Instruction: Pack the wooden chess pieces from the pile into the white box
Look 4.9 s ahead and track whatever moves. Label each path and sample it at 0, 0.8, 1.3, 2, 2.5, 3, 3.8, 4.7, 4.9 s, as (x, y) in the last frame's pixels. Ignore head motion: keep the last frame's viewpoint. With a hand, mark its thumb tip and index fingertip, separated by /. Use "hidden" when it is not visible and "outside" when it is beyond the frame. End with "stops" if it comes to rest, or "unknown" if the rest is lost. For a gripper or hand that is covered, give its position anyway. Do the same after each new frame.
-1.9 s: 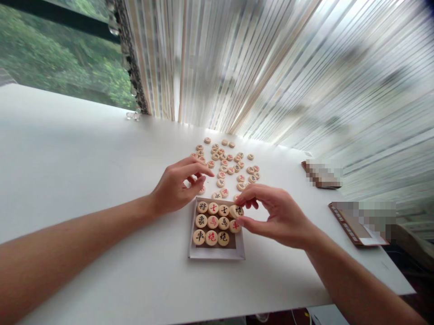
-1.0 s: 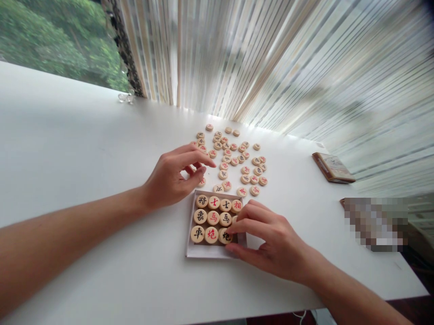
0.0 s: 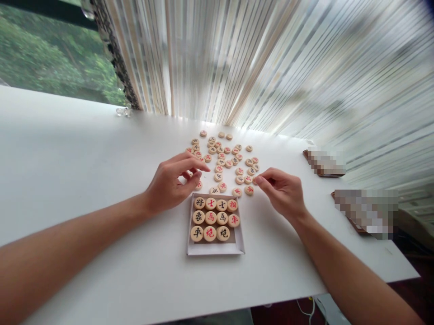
wooden chess piece with red soldier character: (239, 172) (239, 172) (239, 172) (239, 172) (239, 172) (239, 172) (237, 170) (203, 167) (203, 170)
left hand: (201, 173)/(209, 174) (201, 172)/(208, 172) (201, 172)/(208, 172) (201, 173)/(208, 172) (201, 173)/(208, 172) (201, 172)/(208, 172) (198, 174)/(208, 173) (208, 168)/(207, 172) (209, 170)/(207, 175)
right hand: (255, 178)/(256, 185) (259, 169)/(258, 177) (259, 169)/(258, 177) (259, 169)/(258, 177) (260, 168)/(257, 175) (259, 168)/(256, 170) (236, 170)/(240, 173) (203, 175)/(206, 169) (203, 172)/(207, 172)

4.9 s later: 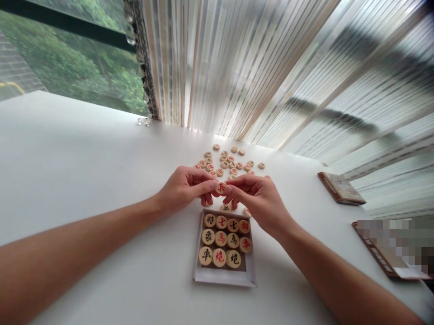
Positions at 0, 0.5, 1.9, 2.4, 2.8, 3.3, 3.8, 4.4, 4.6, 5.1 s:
left hand: (226, 187)/(222, 191) (227, 188)/(223, 192) (224, 191)/(227, 177) (226, 192)/(228, 178) (227, 198)/(225, 184) (229, 199)/(231, 186) (226, 198)/(230, 184) (228, 201)/(235, 188) (228, 205)/(233, 189) (227, 196)/(231, 185)
right hand: (221, 190)/(222, 188) (221, 190)/(223, 192) (225, 185)/(227, 189) (225, 190)/(224, 187) (221, 204)/(222, 193) (221, 199)/(225, 196) (224, 189)/(220, 190) (220, 197)/(224, 198) (220, 199)/(223, 198) (223, 196)/(218, 192)

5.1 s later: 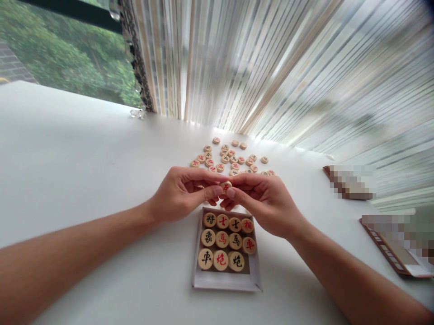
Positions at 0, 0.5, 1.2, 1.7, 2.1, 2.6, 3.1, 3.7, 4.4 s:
left hand: (228, 194)/(233, 181) (226, 190)/(226, 175) (226, 192)/(228, 178) (226, 191)/(226, 183) (229, 200)/(233, 186) (229, 202)/(231, 185) (226, 201)/(231, 192) (228, 204)/(231, 191) (223, 195)/(225, 192)
right hand: (223, 195)/(217, 190) (226, 193)/(224, 182) (222, 198)/(222, 178) (223, 190)/(219, 189) (217, 199)/(222, 203) (227, 191)/(223, 200) (214, 209)/(224, 203) (221, 203)/(225, 205) (226, 203)/(218, 188)

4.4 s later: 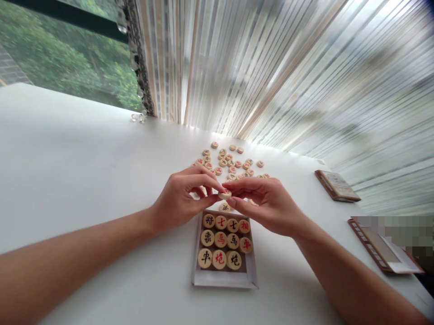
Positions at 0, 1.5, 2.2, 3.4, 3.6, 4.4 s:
wooden chess piece with red soldier character: (225, 193) (247, 263) (245, 263) (265, 277) (257, 276) (248, 271)
right hand: (225, 204)/(217, 191) (262, 273)/(262, 278) (247, 274)/(248, 275) (259, 281)/(260, 281) (266, 280)/(253, 280) (261, 282)/(241, 281)

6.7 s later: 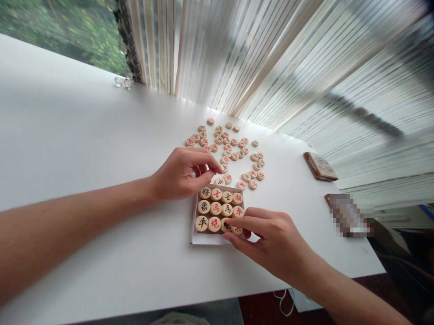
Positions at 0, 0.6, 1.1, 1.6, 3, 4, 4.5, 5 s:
left hand: (211, 172)/(221, 177) (211, 172)/(221, 177) (206, 161)/(215, 165) (197, 144)/(199, 151) (219, 150)/(216, 151) (223, 155)/(219, 154) (220, 147)/(220, 147) (217, 150)/(217, 141)
right hand: (227, 229)/(225, 230) (230, 227)/(227, 229) (258, 152)/(254, 162) (267, 159)/(261, 159) (216, 160)/(216, 151) (213, 158)/(216, 150) (217, 148)/(216, 146) (215, 153)/(215, 145)

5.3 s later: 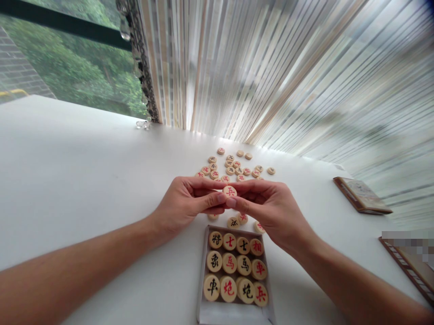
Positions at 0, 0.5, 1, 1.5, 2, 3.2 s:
left hand: (232, 196)/(231, 185) (234, 201)/(234, 190) (231, 195)/(230, 185) (237, 205)/(237, 194) (235, 207)/(234, 192) (233, 201)/(234, 189)
right hand: (224, 211)/(225, 188) (223, 205)/(229, 194) (226, 205)/(226, 181) (224, 209)/(226, 193) (227, 202)/(222, 189) (227, 207)/(223, 183)

